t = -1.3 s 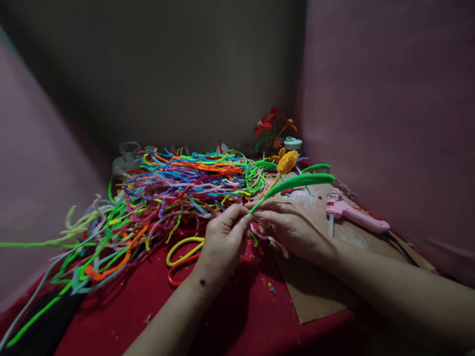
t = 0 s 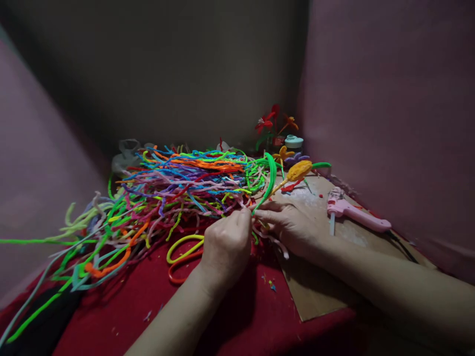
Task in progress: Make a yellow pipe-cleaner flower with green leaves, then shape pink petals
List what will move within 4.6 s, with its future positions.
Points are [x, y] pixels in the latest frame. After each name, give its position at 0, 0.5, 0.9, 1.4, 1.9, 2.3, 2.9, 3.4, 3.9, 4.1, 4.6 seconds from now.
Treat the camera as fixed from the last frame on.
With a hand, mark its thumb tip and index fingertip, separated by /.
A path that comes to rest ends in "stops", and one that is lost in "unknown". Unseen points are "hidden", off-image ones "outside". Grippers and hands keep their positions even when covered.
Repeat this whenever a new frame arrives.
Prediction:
yellow pipe-cleaner bud with green leaf: [284, 182] [280, 173] [271, 172] [281, 177] [284, 176] [283, 174] [284, 175] [283, 177] [275, 171] [270, 171] [281, 177]
left hand: [251, 221]/[253, 218] [250, 215]/[253, 221] [256, 211]/[254, 222] [259, 213]/[259, 227] [254, 216]/[257, 224] [256, 215]/[258, 226] [256, 219]/[256, 216] [250, 223]/[257, 219] [255, 213]/[254, 224] [258, 214]/[255, 225] [255, 213]/[246, 223]
right hand: [256, 212]/[254, 214] [254, 214]/[248, 214] [255, 213]/[248, 215] [258, 211]/[252, 207] [256, 214]/[251, 214] [256, 215]/[247, 207] [257, 211]/[255, 209] [256, 211]/[252, 211] [257, 212]/[247, 206] stops

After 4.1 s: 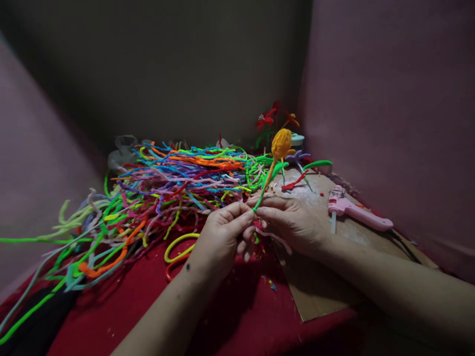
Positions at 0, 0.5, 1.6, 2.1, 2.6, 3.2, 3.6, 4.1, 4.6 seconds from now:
yellow pipe-cleaner bud with green leaf: [272, 168] [283, 174] [282, 170] [281, 170] [279, 171] [280, 171] [278, 175] [272, 170] [275, 170]
left hand: [258, 212]/[255, 223] [255, 211]/[246, 221] [256, 216]/[253, 221] [260, 217]/[257, 223] [261, 217]/[262, 223] [253, 220]/[253, 221] [249, 222]/[255, 212] [256, 213]/[260, 218] [257, 213]/[260, 220]
right hand: [258, 211]/[249, 204] [257, 213]/[247, 205] [259, 211]/[248, 207] [259, 212]/[249, 209] [259, 211]/[249, 208] [258, 210]/[257, 217] [256, 212]/[254, 222] [258, 211]/[245, 208] [258, 211]/[249, 200]

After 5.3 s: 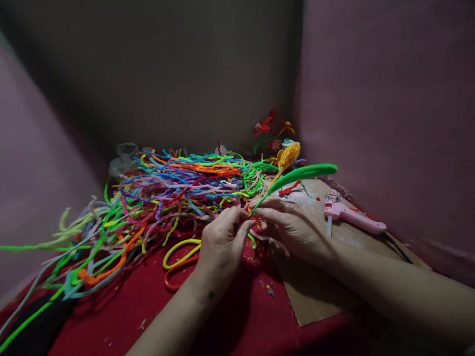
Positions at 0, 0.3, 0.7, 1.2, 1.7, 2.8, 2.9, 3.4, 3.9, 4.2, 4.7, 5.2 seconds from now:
yellow pipe-cleaner bud with green leaf: [279, 175] [281, 173] [273, 173] [280, 171] [279, 174] [290, 177] [286, 175] [277, 178] [281, 177] [278, 173] [269, 171] [261, 202]
left hand: [255, 221]/[254, 225] [253, 221]/[254, 227] [255, 221]/[255, 230] [254, 220]/[256, 231] [258, 225]/[252, 227] [247, 220]/[257, 237] [251, 219]/[259, 236] [256, 225]/[259, 231] [255, 221]/[251, 233] [247, 216]/[249, 225] [242, 211]/[242, 222] [245, 219]/[246, 239]
right hand: [258, 212]/[253, 210] [255, 213]/[248, 214] [255, 212]/[244, 208] [258, 217]/[246, 207] [257, 211]/[249, 202] [259, 217]/[256, 213] [259, 216]/[257, 211] [255, 214]/[249, 214] [252, 222]/[246, 214] [255, 221]/[248, 215] [255, 218]/[250, 220] [253, 218]/[258, 229]

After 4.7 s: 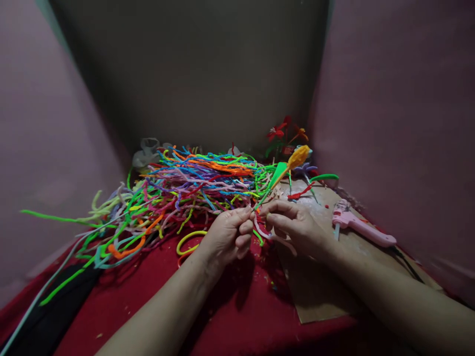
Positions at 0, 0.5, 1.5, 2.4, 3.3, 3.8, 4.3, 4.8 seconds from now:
yellow pipe-cleaner bud with green leaf: [283, 174] [271, 202] [272, 202] [271, 200] [272, 200] [274, 200] [274, 198] [276, 196]
scissors with yellow and red handles: [193, 246] [193, 246] [191, 270] [236, 270] [215, 269] [185, 263] stops
left hand: [254, 208]/[253, 218] [255, 217]/[254, 235] [206, 273]/[207, 258] [254, 279]/[255, 268] [215, 271]/[216, 271] [245, 220]/[246, 224] [250, 222]/[252, 224] [264, 213]/[263, 209]
right hand: [266, 216]/[261, 217] [263, 216]/[266, 227] [266, 222]/[265, 226] [265, 216]/[267, 223] [268, 220]/[267, 224] [265, 218]/[266, 223] [266, 214]/[266, 219] [269, 211]/[266, 216]

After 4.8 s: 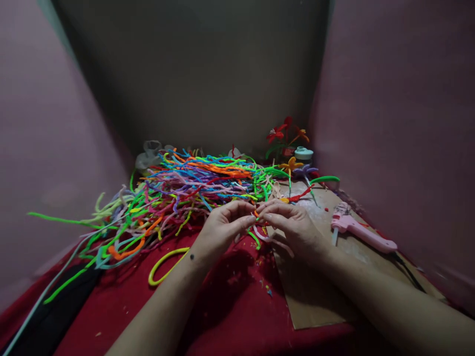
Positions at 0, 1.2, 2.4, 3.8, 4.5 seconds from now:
yellow pipe-cleaner bud with green leaf: [272, 200] [268, 204] [285, 176] [246, 216] [253, 217]
left hand: [260, 217]/[259, 212] [246, 231]/[242, 234] [264, 227]/[260, 240] [248, 224]/[260, 236] [261, 234]/[266, 248]
right hand: [265, 215]/[261, 219] [268, 224]/[270, 228] [264, 219]/[261, 221] [265, 222]/[257, 225] [264, 226]/[265, 237]

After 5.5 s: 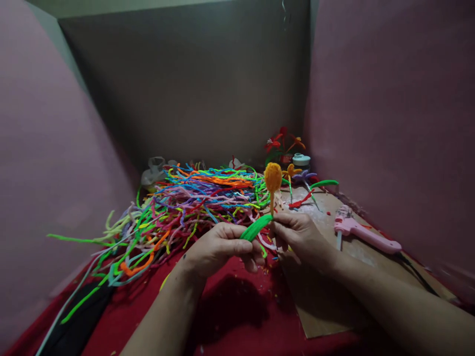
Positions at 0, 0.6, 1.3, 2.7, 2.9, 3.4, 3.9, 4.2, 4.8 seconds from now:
yellow pipe-cleaner bud with green leaf: [272, 200] [273, 194] [281, 193] [233, 181] [232, 181] [235, 179] [227, 180] [233, 179] [242, 189]
open yellow pipe-cleaner flower with green leaf: [290, 175] [290, 175] hidden [298, 165] [290, 157] [252, 184] [255, 190] [255, 193] [262, 196]
left hand: [253, 248]/[262, 253] [232, 218]/[243, 215] [271, 236]/[270, 232] [251, 221]/[252, 222] [252, 219]/[253, 225] [250, 217]/[250, 224] [250, 217]/[252, 225] [254, 221]/[256, 222] [255, 226]/[255, 241]
right hand: [268, 223]/[270, 238] [267, 219]/[274, 234] [267, 221]/[275, 235] [287, 174]/[288, 173] [280, 181]/[279, 182] [252, 220]/[255, 228] [251, 228]/[255, 234] [252, 231]/[252, 236] [250, 231]/[253, 242]

